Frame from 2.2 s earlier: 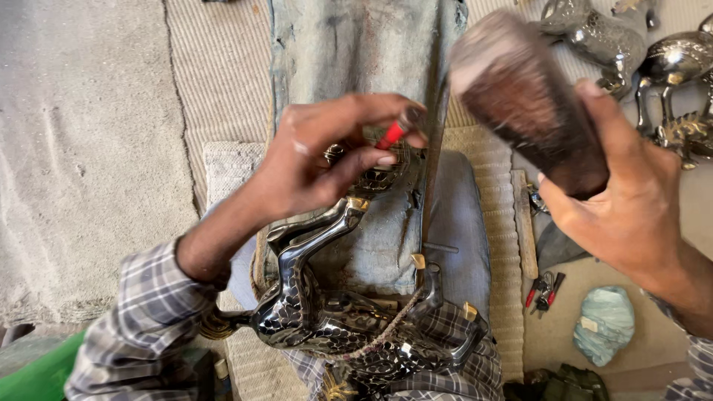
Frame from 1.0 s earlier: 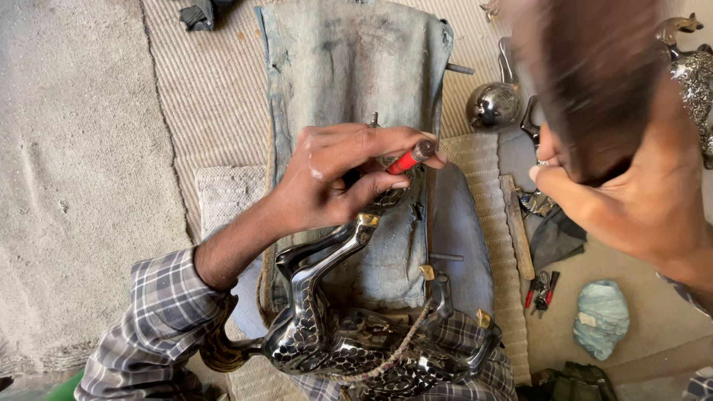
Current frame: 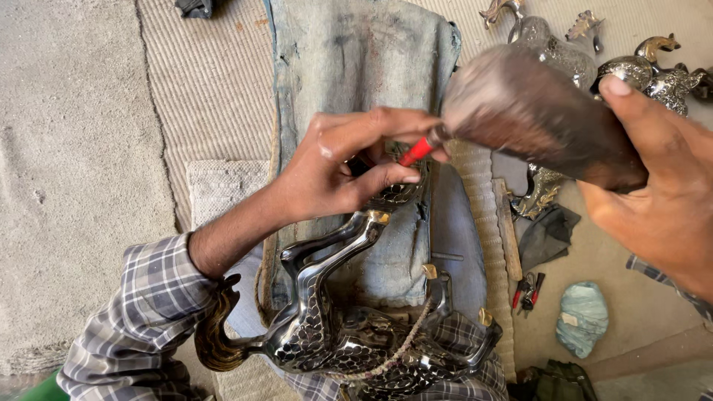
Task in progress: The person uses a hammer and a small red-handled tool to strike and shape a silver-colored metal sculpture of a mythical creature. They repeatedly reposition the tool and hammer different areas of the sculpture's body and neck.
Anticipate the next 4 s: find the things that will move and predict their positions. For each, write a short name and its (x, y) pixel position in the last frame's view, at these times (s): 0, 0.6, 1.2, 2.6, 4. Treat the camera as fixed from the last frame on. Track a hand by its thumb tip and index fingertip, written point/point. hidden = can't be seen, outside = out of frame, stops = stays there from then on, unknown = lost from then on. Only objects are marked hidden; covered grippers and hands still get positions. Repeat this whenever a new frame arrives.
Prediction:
dark wooden mallet: (540, 120) (527, 101) (622, 86) (507, 123) (503, 118)
small red-handled chisel: (418, 151) (429, 157) (431, 157) (413, 161) (402, 157)
left hand: (411, 168)/(432, 129) (422, 181)/(451, 132) (423, 185)/(454, 133) (401, 191)/(426, 161) (409, 175)/(434, 129)
right hand: (591, 161)/(612, 93) (569, 169)/(591, 88) (565, 155)/(582, 106) (590, 160)/(581, 109) (611, 151)/(605, 108)

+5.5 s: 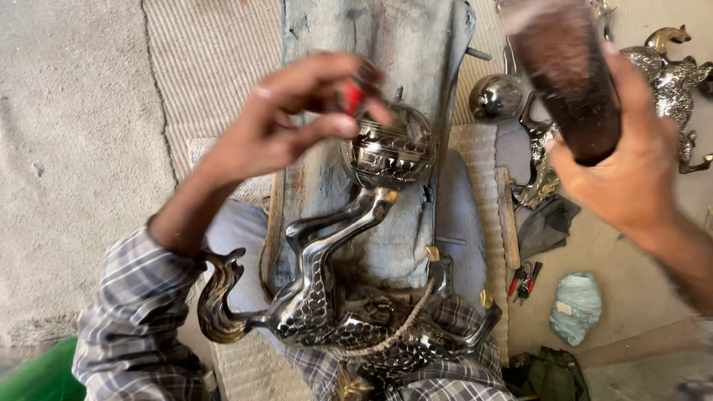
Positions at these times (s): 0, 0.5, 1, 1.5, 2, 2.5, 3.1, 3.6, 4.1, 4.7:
dark wooden mallet: (566, 76) (486, 200) (526, 236) (526, 236) (526, 236) (526, 236) (506, 214) (499, 206) (558, 204) (586, 214)
small red-handled chisel: (354, 96) (302, 209) (268, 280) (245, 329) (229, 328) (75, 312) (226, 174) (275, 123) (385, 148) (397, 140)
thin braided cord: (395, 337) (395, 337) (385, 331) (397, 320) (399, 283) (326, 230) (376, 183) (401, 189) stops
left hand: (374, 118)/(403, 66) (239, 292)/(228, 273) (311, 305)/(307, 285) (245, 320)/(243, 284) (238, 307)/(235, 308) (101, 245)/(37, 200) (287, 138)/(295, 119) (306, 124)/(314, 93) (387, 162)/(391, 138) (382, 142)/(413, 132)
right hand: (538, 125)/(594, 21) (481, 223)/(481, 170) (390, 243)/(402, 200) (456, 233)/(453, 225) (448, 162)/(446, 158) (446, 156)/(450, 144) (473, 135)/(470, 111) (498, 228)/(494, 185) (512, 235)/(527, 204) (475, 248)/(517, 211)

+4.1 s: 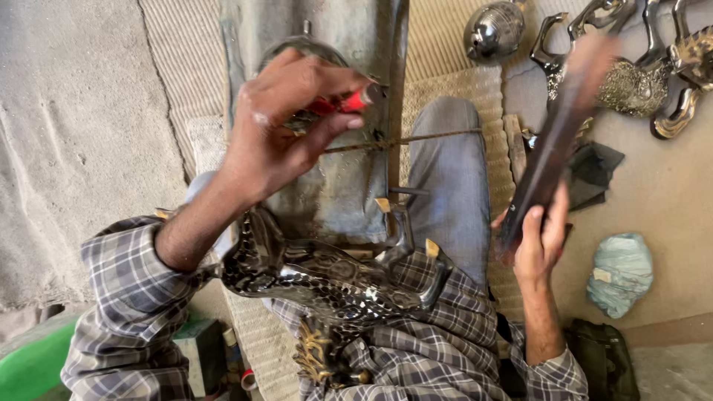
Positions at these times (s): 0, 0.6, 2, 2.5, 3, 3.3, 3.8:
dark wooden mallet: (555, 145) (546, 144) (455, 123) (447, 109) (479, 106) (505, 124) (509, 95)
small red-handled chisel: (348, 102) (350, 90) (362, 96) (351, 93) (331, 64) (349, 63) (363, 95)
left hand: (354, 118)/(349, 90) (340, 96)/(359, 77) (349, 100)/(364, 87) (343, 99)/(359, 75) (341, 84)/(344, 65) (350, 82)/(356, 35) (349, 118)/(375, 73)
right hand: (529, 193)/(551, 156) (474, 208)/(521, 162) (488, 152)/(511, 115) (507, 147)/(550, 102) (481, 163)/(519, 101) (448, 187)/(475, 165) (453, 185)/(501, 137)

